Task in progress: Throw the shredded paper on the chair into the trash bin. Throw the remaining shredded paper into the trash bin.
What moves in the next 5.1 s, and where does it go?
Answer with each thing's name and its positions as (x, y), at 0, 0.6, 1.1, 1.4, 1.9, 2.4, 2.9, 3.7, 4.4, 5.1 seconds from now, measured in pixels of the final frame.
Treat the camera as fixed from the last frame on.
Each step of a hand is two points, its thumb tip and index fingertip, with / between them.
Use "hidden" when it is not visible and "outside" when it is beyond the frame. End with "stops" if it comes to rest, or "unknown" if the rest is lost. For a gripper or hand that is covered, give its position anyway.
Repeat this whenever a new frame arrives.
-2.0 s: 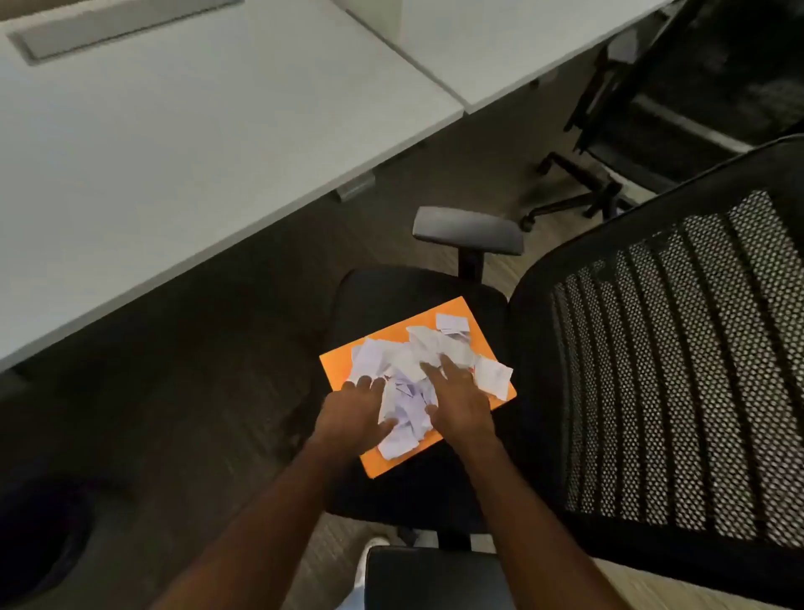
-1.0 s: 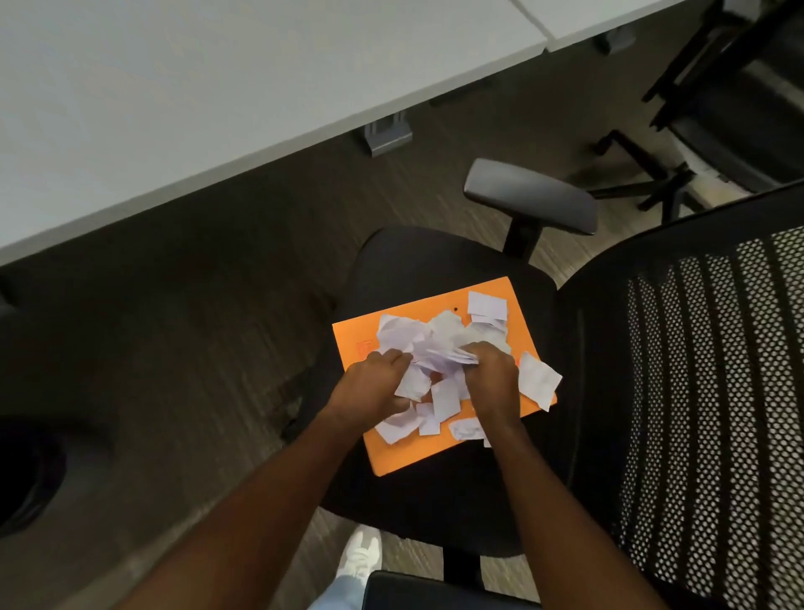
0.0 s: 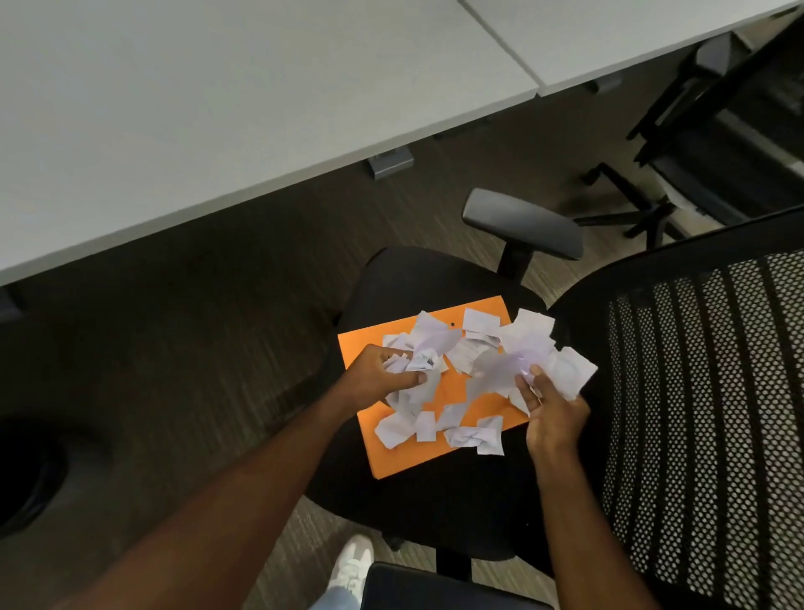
bunch of white paper scraps: (421, 358) (337, 339) (125, 374) outside outside outside outside hidden hidden hidden
bunch of white paper scraps: (530, 357) (471, 325) (274, 312) (101, 337) outside outside outside hidden hidden hidden
bunch of white paper scraps: hidden hidden hidden hidden hidden hidden hidden (386, 359) (386, 359) (413, 368)
left hand: (424, 372)/(421, 367) (335, 341)/(340, 343) (118, 371)/(131, 373) outside outside outside outside outside (344, 370)/(339, 314) (419, 411)/(445, 356)
right hand: (529, 370)/(545, 359) (469, 336)/(481, 329) (270, 323)/(291, 307) (100, 346)/(121, 327) outside outside outside outside/(37, 300) (385, 334)/(412, 299) (445, 396)/(462, 331)

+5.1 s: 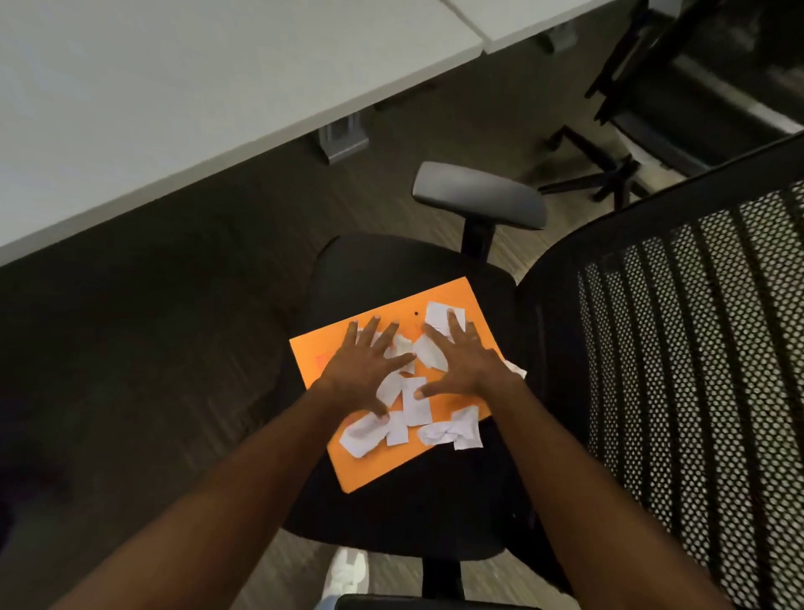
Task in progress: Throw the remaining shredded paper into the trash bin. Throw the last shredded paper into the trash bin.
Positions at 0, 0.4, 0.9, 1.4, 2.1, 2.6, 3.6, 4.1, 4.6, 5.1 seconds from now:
bunch of white paper scraps: (381, 365) (376, 385) (375, 368) (360, 345) (181, 355) outside outside hidden hidden hidden
bunch of white paper scraps: (441, 331) (429, 362) (425, 363) (433, 336) (258, 323) outside outside hidden hidden hidden
left hand: (388, 412)/(412, 349) (379, 381)/(392, 358) (384, 368)/(382, 351) (373, 340)/(364, 327) (167, 351)/(156, 338) outside outside outside outside (294, 392)/(275, 324)
right hand: (415, 393)/(427, 320) (417, 398)/(419, 349) (435, 351)/(424, 351) (439, 335)/(432, 332) (252, 333)/(234, 328) outside outside outside (2, 387)/(22, 310) (327, 336)/(353, 287)

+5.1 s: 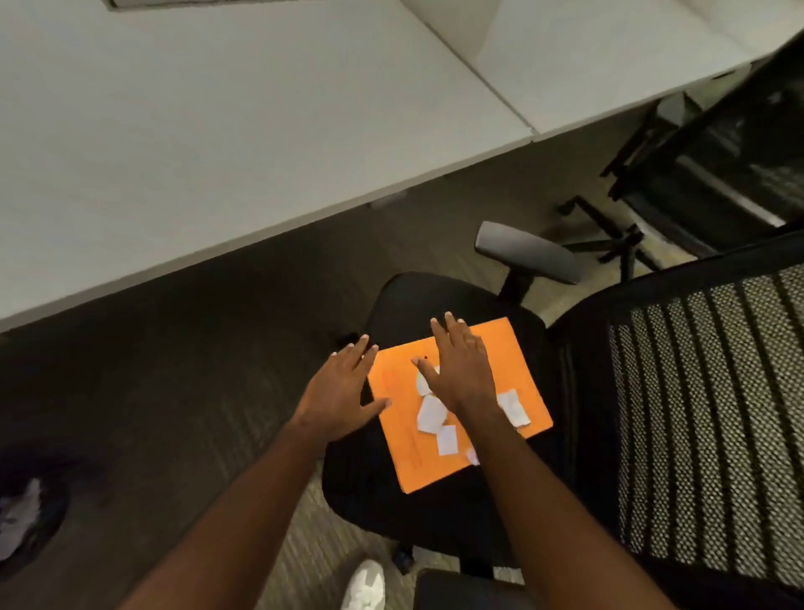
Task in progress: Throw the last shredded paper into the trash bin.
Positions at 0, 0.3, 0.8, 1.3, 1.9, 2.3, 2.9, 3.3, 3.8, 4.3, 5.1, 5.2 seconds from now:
small bunch of white paper scraps: (432, 413) (448, 409) (445, 408) (451, 402) (442, 404) (453, 429) (420, 375) (320, 355) (2, 457) outside hidden hidden
small bunch of white paper scraps: (507, 416) (504, 435) (500, 428) (491, 420) (506, 408) (504, 402) (489, 389) (386, 357) (112, 412) outside hidden hidden
left hand: (389, 399)/(375, 342) (460, 440)/(460, 371) (450, 439)/(461, 378) (447, 406)/(452, 396) (442, 393)/(441, 385) (444, 419)/(454, 411) (425, 379)/(418, 378) (321, 363)/(312, 362) outside outside outside outside
right hand: (416, 357)/(437, 319) (492, 438)/(506, 383) (488, 461)/(502, 403) (499, 431)/(498, 412) (511, 407)/(507, 401) (505, 400)/(506, 394) (491, 385)/(491, 380) (394, 358)/(385, 350) (119, 414)/(103, 416) outside outside outside

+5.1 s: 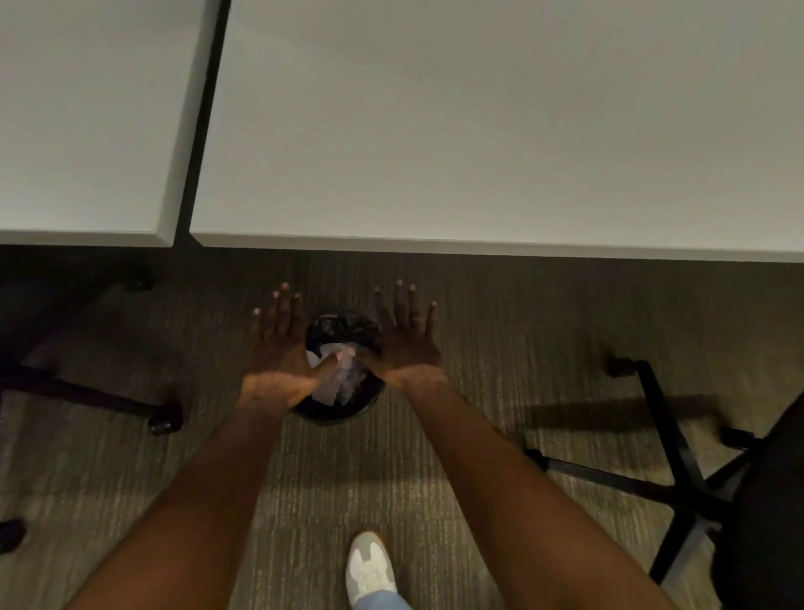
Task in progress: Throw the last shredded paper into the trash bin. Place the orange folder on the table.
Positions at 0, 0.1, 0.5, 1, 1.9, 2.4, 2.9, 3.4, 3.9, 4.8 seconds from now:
left hand: (342, 356)/(295, 293) (354, 350)/(312, 286) (499, 346)/(481, 271) outside outside outside outside outside outside outside
right hand: (352, 345)/(380, 288) (374, 342)/(407, 283) (550, 342)/(594, 290) outside outside outside outside unknown

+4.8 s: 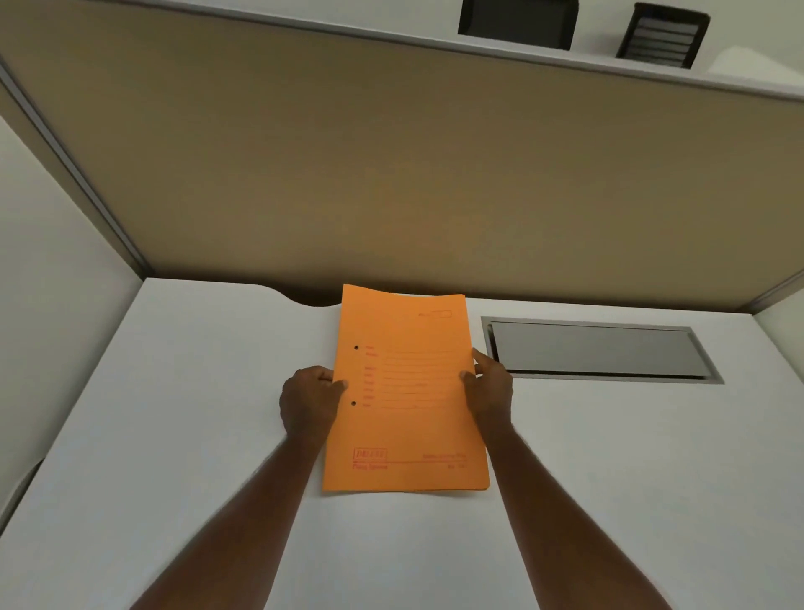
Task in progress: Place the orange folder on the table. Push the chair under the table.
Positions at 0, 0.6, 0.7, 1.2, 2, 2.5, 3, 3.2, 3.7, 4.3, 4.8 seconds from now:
left hand: (344, 380)/(339, 380) (350, 376)/(328, 359) (347, 371)/(326, 339) (311, 361)/(297, 303) unknown
right hand: (464, 368)/(460, 358) (454, 366)/(467, 355) (443, 359)/(460, 338) (394, 360)/(435, 309) unknown

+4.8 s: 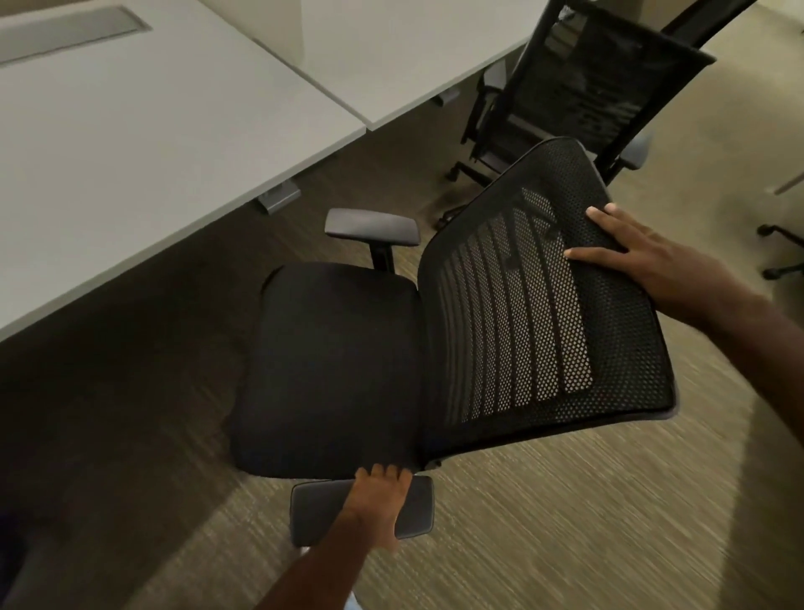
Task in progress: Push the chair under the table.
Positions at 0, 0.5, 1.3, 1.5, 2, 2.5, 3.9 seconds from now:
black mesh-back office chair: (430, 358) (382, 347) (272, 360) (211, 379) (101, 390) (13, 356) (13, 356)
left hand: (392, 538)/(402, 471) (316, 523)/(339, 457) (276, 386)/(292, 381) (242, 404)/(245, 415) outside outside outside
right hand: (613, 290)/(570, 249) (534, 279)/(496, 241) (369, 389)/(328, 365) (299, 419)/(266, 395) (69, 444)/(70, 352) (40, 270)/(21, 153) outside

